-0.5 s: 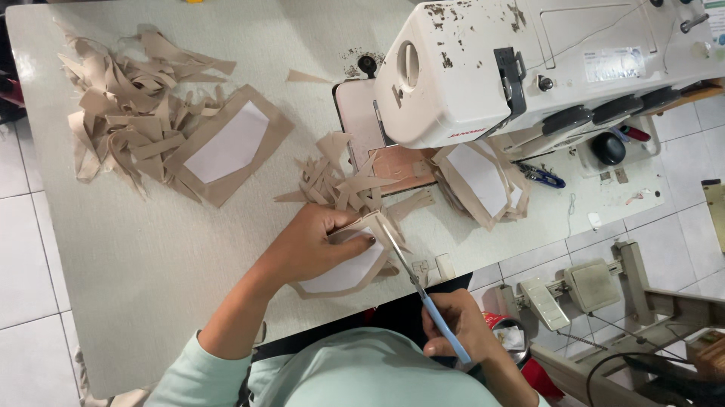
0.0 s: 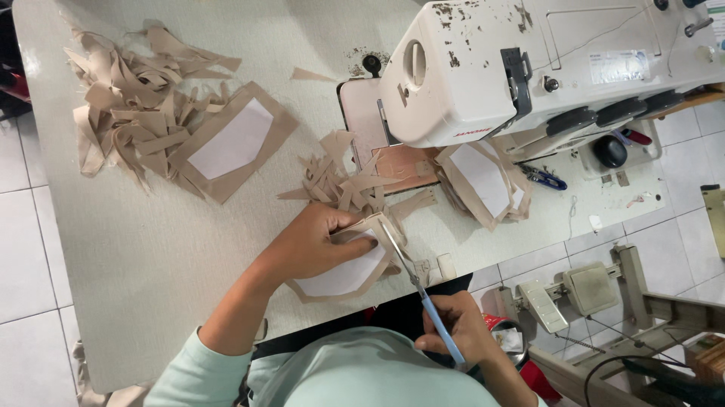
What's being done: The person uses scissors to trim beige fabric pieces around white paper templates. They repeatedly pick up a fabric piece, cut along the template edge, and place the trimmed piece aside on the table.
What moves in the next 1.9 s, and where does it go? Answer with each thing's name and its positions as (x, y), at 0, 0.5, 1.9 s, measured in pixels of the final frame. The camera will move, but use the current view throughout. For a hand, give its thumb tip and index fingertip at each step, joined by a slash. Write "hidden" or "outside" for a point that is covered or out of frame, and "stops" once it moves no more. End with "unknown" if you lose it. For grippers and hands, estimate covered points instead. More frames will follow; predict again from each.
left hand: (371, 246)/(364, 262) (369, 242)/(366, 259) (383, 256)/(353, 270)

